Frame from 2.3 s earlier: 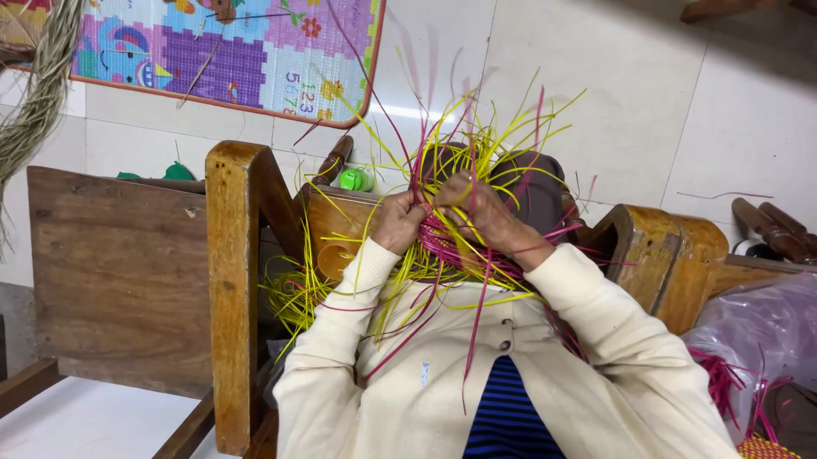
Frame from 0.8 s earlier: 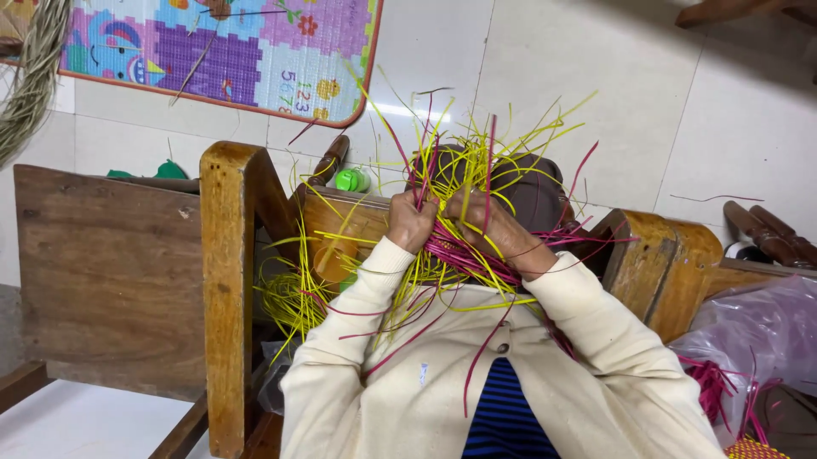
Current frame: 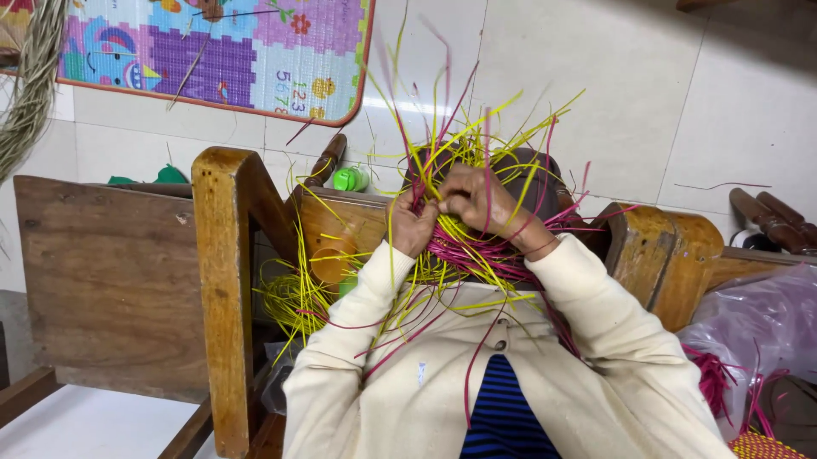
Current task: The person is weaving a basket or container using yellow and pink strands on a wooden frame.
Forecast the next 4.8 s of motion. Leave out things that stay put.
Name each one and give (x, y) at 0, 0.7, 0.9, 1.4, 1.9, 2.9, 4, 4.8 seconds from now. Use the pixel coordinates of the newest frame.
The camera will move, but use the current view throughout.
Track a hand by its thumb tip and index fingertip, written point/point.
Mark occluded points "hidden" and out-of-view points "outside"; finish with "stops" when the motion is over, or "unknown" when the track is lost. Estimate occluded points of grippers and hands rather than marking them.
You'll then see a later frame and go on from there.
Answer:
left hand: (433, 205)/(436, 202) (433, 204)/(431, 213) (431, 201)/(431, 211) (417, 202)/(421, 206) (426, 212)/(423, 215) (412, 219)/(416, 217) (420, 225)/(426, 220) (422, 223)/(427, 220)
right hand: (447, 209)/(442, 206) (454, 250)/(457, 257) (436, 239)/(435, 236) (433, 212)/(423, 204) (436, 219)/(442, 220) (424, 219)/(408, 211) (425, 222)/(414, 225) (426, 238)/(426, 237)

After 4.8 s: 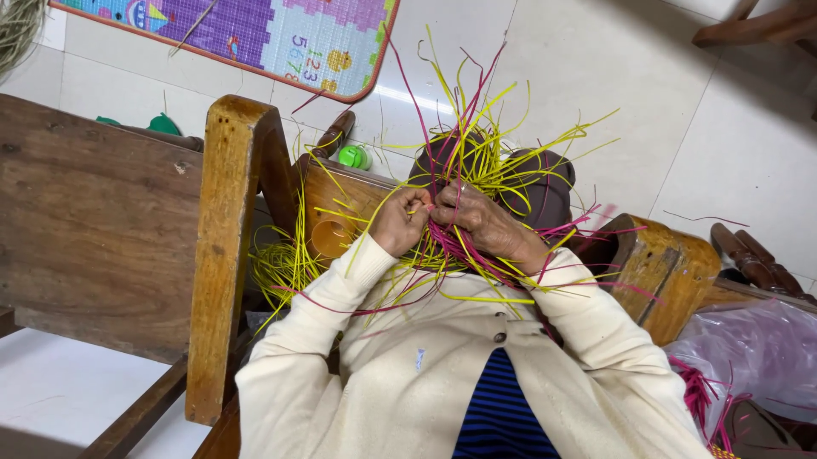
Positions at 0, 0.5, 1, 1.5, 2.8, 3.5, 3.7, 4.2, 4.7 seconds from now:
right hand: (437, 225)/(434, 224) (437, 234)/(432, 220) (442, 198)/(438, 199) (436, 204)/(436, 196) (435, 205)/(435, 204) (448, 190)/(443, 189) (444, 203)/(438, 201) (454, 186)/(452, 186) (447, 194)/(435, 191)

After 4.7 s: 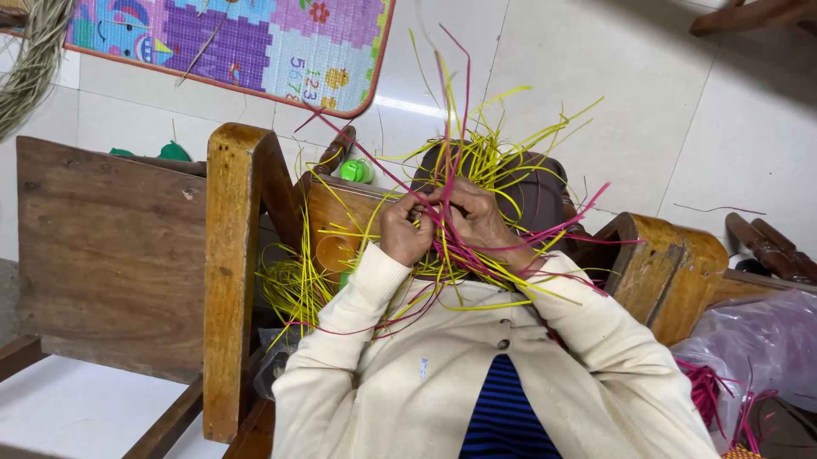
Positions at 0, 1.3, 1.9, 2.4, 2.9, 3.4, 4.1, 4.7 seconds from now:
left hand: (420, 214)/(431, 207) (425, 213)/(433, 207) (426, 209)/(435, 206) (434, 219)/(440, 209) (431, 216)/(437, 214) (426, 221)/(438, 214) (439, 214)/(434, 209) (440, 215)/(434, 211)
right hand: (441, 202)/(429, 200) (439, 212)/(431, 208) (445, 224)/(444, 228) (437, 202)/(438, 204) (436, 208)/(434, 208) (446, 209)/(443, 214) (436, 213)/(434, 205) (446, 239)/(438, 248)

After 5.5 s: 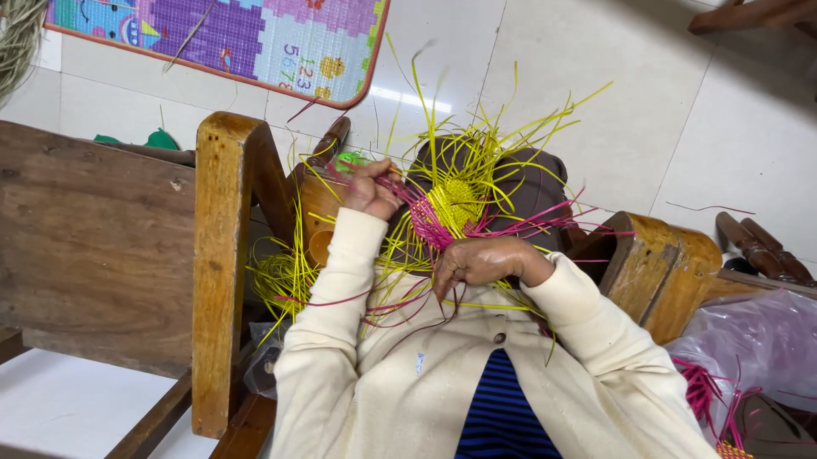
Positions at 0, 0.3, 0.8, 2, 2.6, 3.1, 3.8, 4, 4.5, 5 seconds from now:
left hand: (388, 159)/(392, 164) (425, 193)/(421, 191) (430, 195)/(432, 197) (428, 201)/(432, 204) (412, 207)/(412, 212) (389, 205)/(393, 195) (411, 209)/(417, 207) (411, 213)/(416, 211) (413, 217)/(420, 215) (427, 216)/(430, 215)
right hand: (457, 278)/(436, 305) (450, 218)/(437, 218) (451, 214)/(456, 225) (443, 200)/(440, 190) (458, 191)/(453, 190) (450, 191)/(453, 188) (436, 209)/(422, 201) (426, 210)/(418, 202) (421, 215)/(420, 213) (426, 201)/(425, 202)

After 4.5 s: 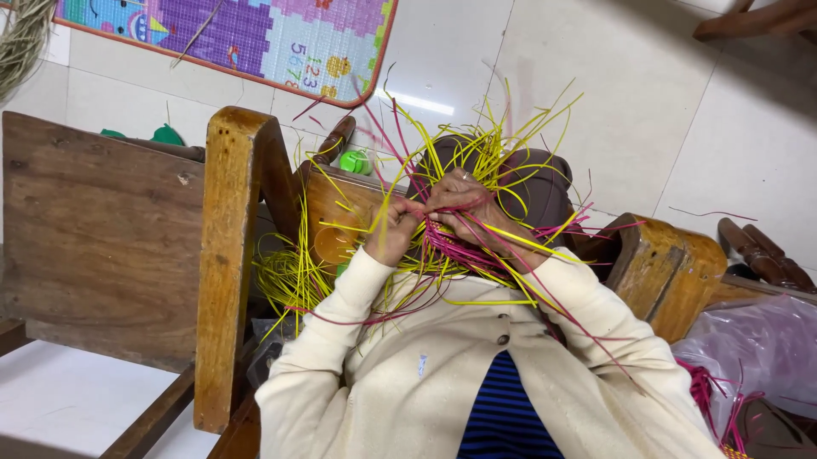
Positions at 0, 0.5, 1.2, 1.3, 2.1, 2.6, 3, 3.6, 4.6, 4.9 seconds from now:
yellow and pink partly woven basket: (452, 224) (458, 225) (455, 224) (455, 225) (451, 221) (454, 223) (456, 223) (453, 223) (450, 211) (446, 206)
left hand: (418, 216)/(425, 215) (432, 216)/(435, 215) (424, 206)/(431, 210) (428, 205)/(435, 207) (426, 199)/(435, 202) (431, 207)/(439, 205) (437, 207)/(439, 208) (430, 204)/(436, 199) (440, 197)/(439, 198) (422, 174)/(419, 191)
right hand: (427, 215)/(425, 213) (432, 201)/(431, 202) (442, 209)/(440, 216) (444, 197)/(446, 205) (445, 205)/(435, 202) (446, 194)/(439, 192) (452, 196)/(446, 198) (446, 198)/(446, 201) (444, 233)/(450, 236) (434, 264)/(453, 253)

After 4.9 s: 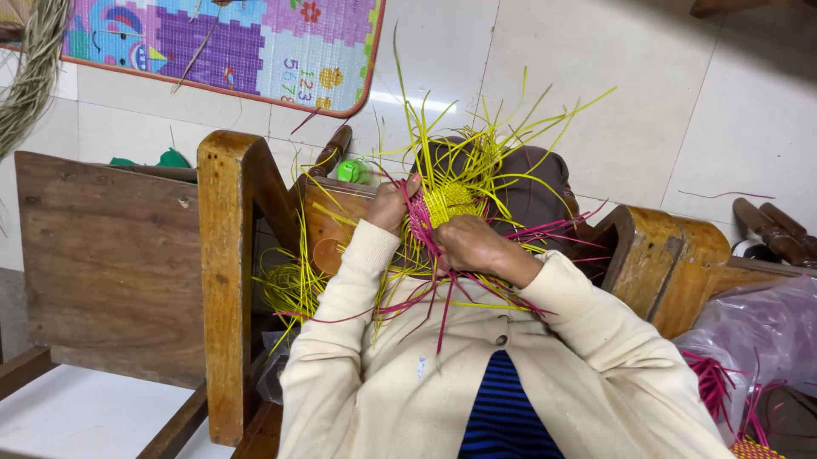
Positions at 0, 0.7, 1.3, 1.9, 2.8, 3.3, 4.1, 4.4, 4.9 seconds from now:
left hand: (420, 179)/(419, 197) (419, 172)/(412, 184) (418, 189)/(414, 187) (409, 183)/(398, 186) (417, 181)/(403, 188) (435, 192)/(427, 205) (430, 191)/(430, 205) (430, 191)/(431, 199) (420, 186)/(411, 204)
right hand: (437, 268)/(456, 255) (436, 264)/(447, 252) (437, 264)/(448, 251) (421, 215)/(414, 201) (449, 201)/(422, 183) (451, 245)/(434, 242) (459, 202)/(463, 209) (446, 196)/(438, 190) (419, 248)/(439, 234)

